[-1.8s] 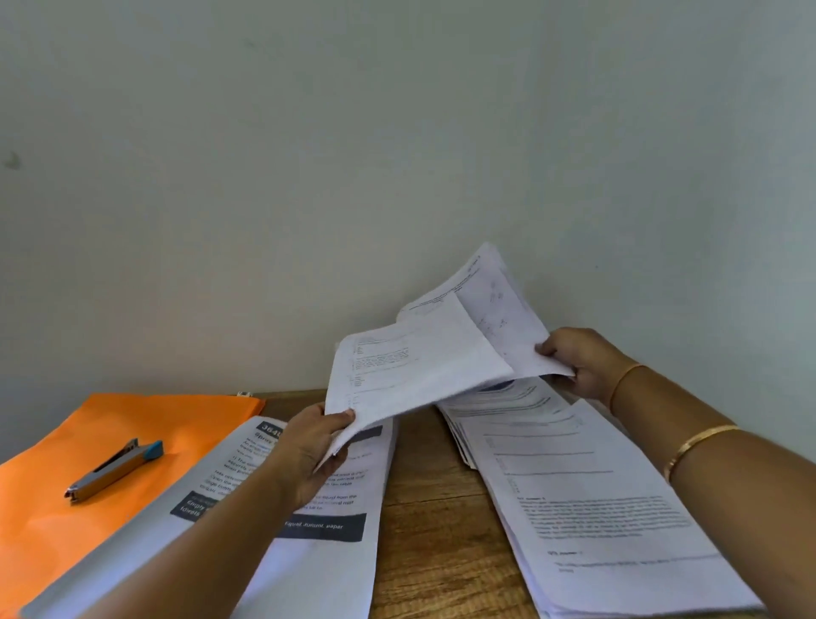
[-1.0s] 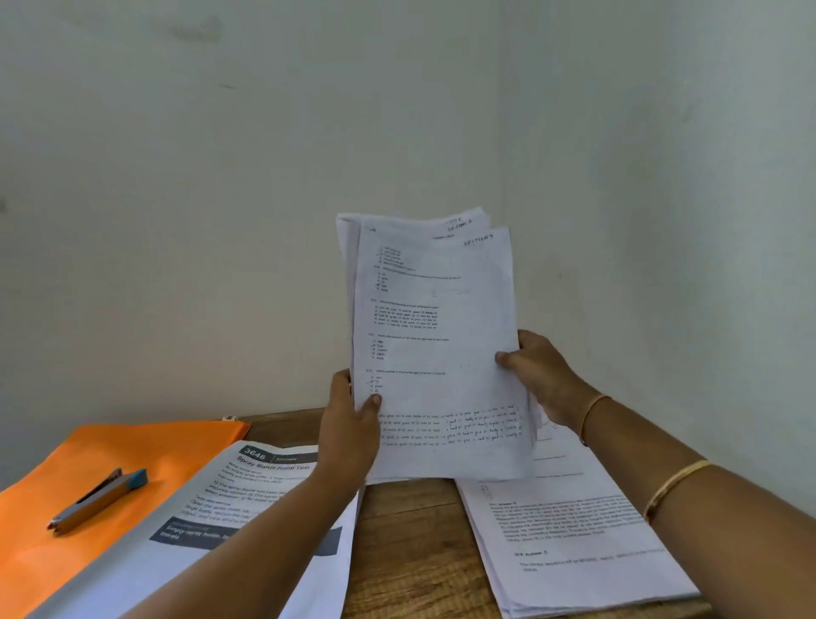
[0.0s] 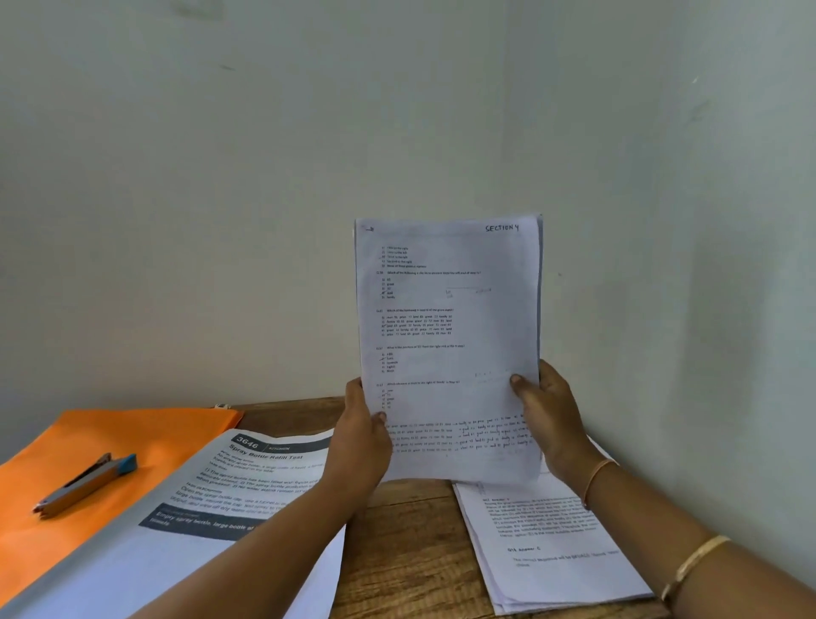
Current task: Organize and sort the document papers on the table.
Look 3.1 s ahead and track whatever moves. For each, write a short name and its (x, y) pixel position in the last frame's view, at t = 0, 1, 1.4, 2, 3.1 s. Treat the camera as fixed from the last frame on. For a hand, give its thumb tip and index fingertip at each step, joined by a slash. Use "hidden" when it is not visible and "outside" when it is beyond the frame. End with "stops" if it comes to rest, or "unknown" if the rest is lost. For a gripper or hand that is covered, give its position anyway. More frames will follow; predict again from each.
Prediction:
sheaf of question papers marked Section 4: (451, 347) (442, 335) (427, 338) (332, 372) (285, 468)
paper stack with black banner headings: (223, 521) (223, 521) (221, 539) (340, 516) (372, 539)
left hand: (377, 411)/(376, 387) (261, 422)/(264, 386) (220, 479)/(197, 462) (272, 478)/(271, 458) (195, 472)/(196, 461)
right hand: (516, 375)/(505, 363) (509, 378)/(493, 369) (478, 387)/(473, 377) (395, 408)/(386, 403) (364, 447)/(351, 446)

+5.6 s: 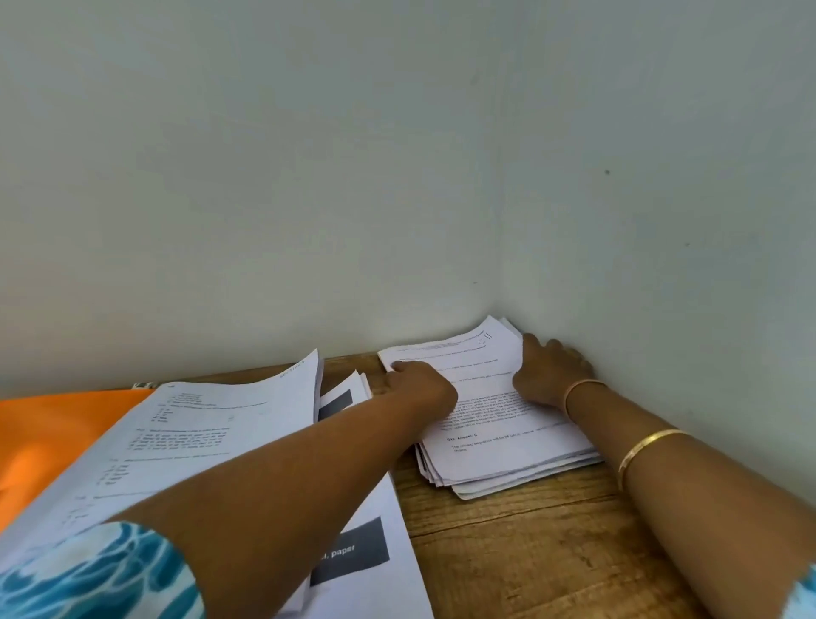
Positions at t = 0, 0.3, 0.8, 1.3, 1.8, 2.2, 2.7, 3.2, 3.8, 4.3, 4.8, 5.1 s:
paper stack with black banner headings: (351, 549) (351, 549) (351, 549) (351, 549) (351, 549) (351, 549) (351, 549) (359, 528) (479, 441) (468, 398) (466, 406) (484, 388)
thick stack of printed papers: (491, 411) (486, 411) (494, 318) (516, 295) (511, 247) (508, 279) (353, 236) (124, 295) (198, 344) (225, 351) (225, 350) (192, 344)
printed question paper marked C11: (488, 402) (481, 401) (491, 299) (527, 285) (519, 233) (508, 276) (322, 222) (62, 295) (155, 349) (193, 352) (194, 350) (153, 345)
left hand: (435, 383)/(413, 379) (420, 375)/(427, 366) (408, 292)/(402, 264) (435, 288)/(410, 264) (411, 290)/(410, 280) (423, 350)/(426, 331) (256, 289)/(267, 283) (108, 399)/(121, 394) (151, 420)/(154, 403) (172, 414)/(170, 402) (171, 412)/(172, 400) (147, 416)/(150, 399)
right hand: (525, 370)/(528, 345) (514, 377)/(522, 346) (551, 302)/(552, 303) (600, 270)/(600, 268) (612, 263)/(592, 255) (599, 309)/(578, 305) (492, 241)/(474, 274) (354, 462)/(339, 453) (508, 371)/(496, 384) (491, 354)/(501, 343) (369, 360)/(411, 352) (381, 397)/(402, 399)

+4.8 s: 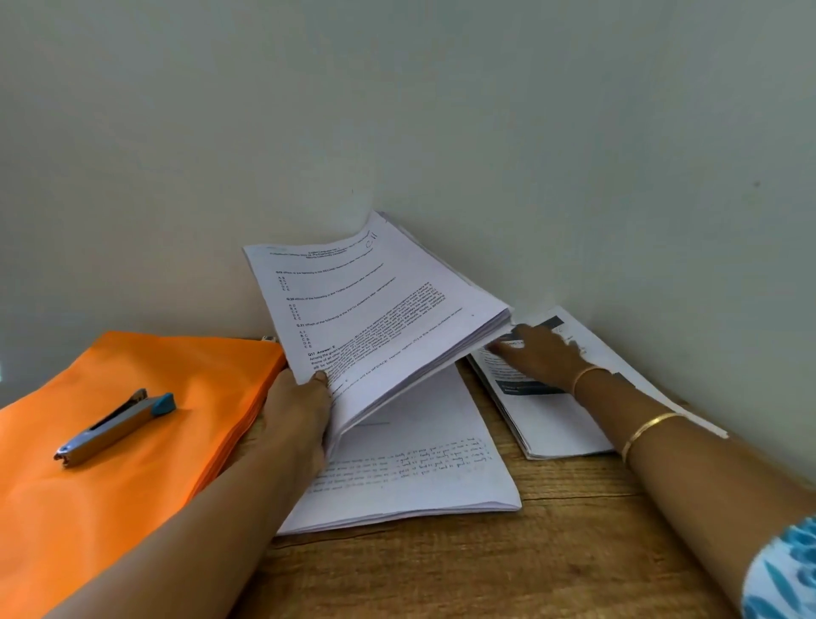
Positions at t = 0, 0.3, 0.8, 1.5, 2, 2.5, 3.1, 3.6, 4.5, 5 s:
sheaf of question papers marked Section 4: (402, 444) (402, 444) (389, 430) (558, 382) (636, 422) (647, 411) stops
paper stack with black banner headings: (567, 396) (596, 380) (553, 332) stops
thick stack of printed papers: (372, 316) (339, 310) (315, 300) (341, 307) (396, 349) (387, 393) (379, 459) (369, 500) (350, 497) (350, 497)
printed question paper marked C11: (370, 314) (349, 305) (329, 299) (360, 302) (392, 334) (396, 369) (389, 421) (385, 443) stops
left hand: (320, 365)/(313, 354) (304, 365)/(299, 351) (317, 384)/(327, 375) (326, 373)/(332, 367) (318, 370)/(319, 357) (303, 373)/(321, 385) (319, 407)/(311, 407) (294, 406)/(276, 394) (358, 439)/(336, 396) (356, 438)/(334, 398)
right hand: (476, 341)/(504, 339) (484, 377)/(498, 381) (427, 384)/(433, 345) (633, 362)/(627, 358) (696, 386)/(686, 360) (463, 330)/(467, 320) (413, 410)/(439, 379) (414, 425)/(446, 381) (419, 426)/(414, 396) (407, 432)/(386, 392)

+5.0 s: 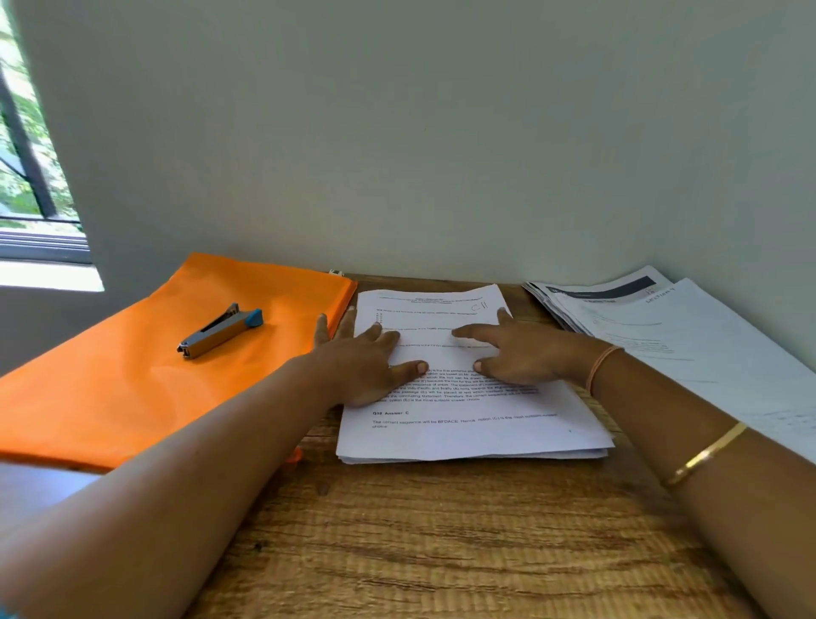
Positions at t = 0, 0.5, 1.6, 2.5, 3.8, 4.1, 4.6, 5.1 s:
printed question paper marked C11: (449, 373) (443, 373) (368, 304) (373, 310) (393, 350) (350, 359) (386, 439) (394, 425)
printed question paper marked C10: hidden hidden (480, 400) (502, 379) (617, 264) (482, 318) (415, 352) (416, 293)
left hand: (425, 362)/(401, 328) (394, 343)/(373, 281) (297, 273)/(293, 266) (303, 267)/(299, 253) (327, 291)/(325, 264) (326, 273)/(324, 280) (344, 303)/(313, 263) (331, 246)/(328, 230)
right hand: (469, 364)/(449, 328) (459, 359)/(463, 339) (492, 344)/(504, 327) (528, 338)/(546, 337) (676, 303)/(686, 294) (562, 309)/(555, 315) (481, 321)/(461, 307) (490, 289)/(496, 282)

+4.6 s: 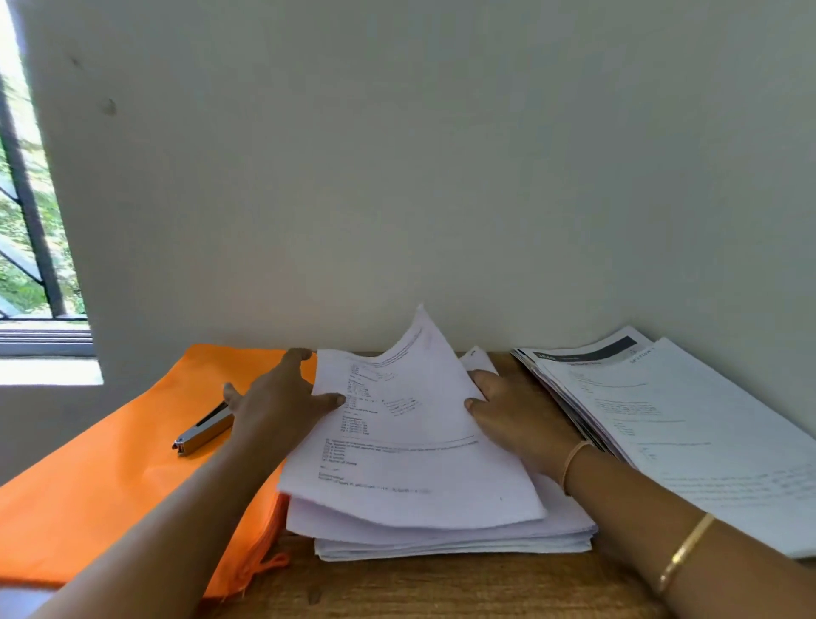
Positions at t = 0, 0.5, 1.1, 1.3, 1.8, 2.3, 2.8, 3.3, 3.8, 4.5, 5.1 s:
printed question paper marked C11: (383, 530) (390, 513) (548, 496) (649, 530) (667, 539) hidden hidden hidden hidden hidden hidden
printed question paper marked C10: (405, 434) (409, 376) (573, 366) (634, 417) (644, 441) (649, 446) stops
printed question paper with blue scribbles: hidden hidden (440, 456) (440, 456) (440, 456) (440, 456) (440, 456) (440, 456) (440, 456) (424, 447) (418, 444)
left hand: (336, 387)/(306, 350) (322, 336)/(319, 320) (394, 390)/(390, 363) (411, 421)/(401, 382) (429, 465)/(409, 407) (439, 485)/(414, 418) (430, 464)/(427, 423) (459, 526)/(459, 443) (464, 517)/(438, 437) (441, 486)/(401, 396) (350, 415)/(375, 395)
right hand: (469, 397)/(449, 383) (475, 365)/(480, 356) (637, 339)/(638, 347) (696, 369)/(688, 387) (694, 408)/(692, 424) (479, 417)/(490, 386) (467, 413)/(470, 380) (478, 408)/(476, 383) (448, 449)/(459, 399) (452, 453)/(445, 393) (447, 451)/(444, 392)

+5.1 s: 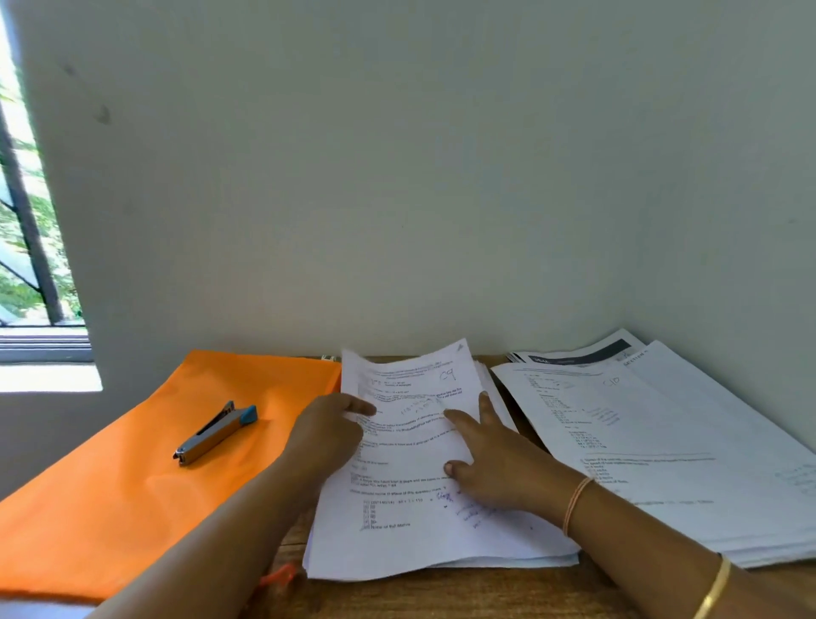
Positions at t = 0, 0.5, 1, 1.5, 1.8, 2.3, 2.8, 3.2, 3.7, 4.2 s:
printed question paper with blue scribbles: (414, 453) (416, 425) (497, 396) (603, 428) (616, 435) stops
printed question paper marked C8 with small table: hidden hidden (427, 465) (427, 465) (427, 465) (427, 465) (425, 460) (417, 456) (396, 415) (489, 412)
left hand: (348, 422)/(373, 402) (341, 402)/(355, 368) (368, 387)/(378, 354) (379, 419)/(374, 374) (380, 428)/(372, 386) (375, 425)/(365, 385) (371, 422)/(362, 376) (350, 407)/(337, 380) (312, 363)/(312, 372) (362, 386)/(362, 394)
right hand: (443, 458)/(440, 399) (464, 403)/(472, 365) (576, 378)/(559, 373) (659, 412)/(668, 413) (644, 410)/(672, 378) (453, 440)/(466, 389) (450, 445)/(456, 397) (444, 444)/(454, 396) (443, 411)/(460, 358) (557, 383)/(543, 365)

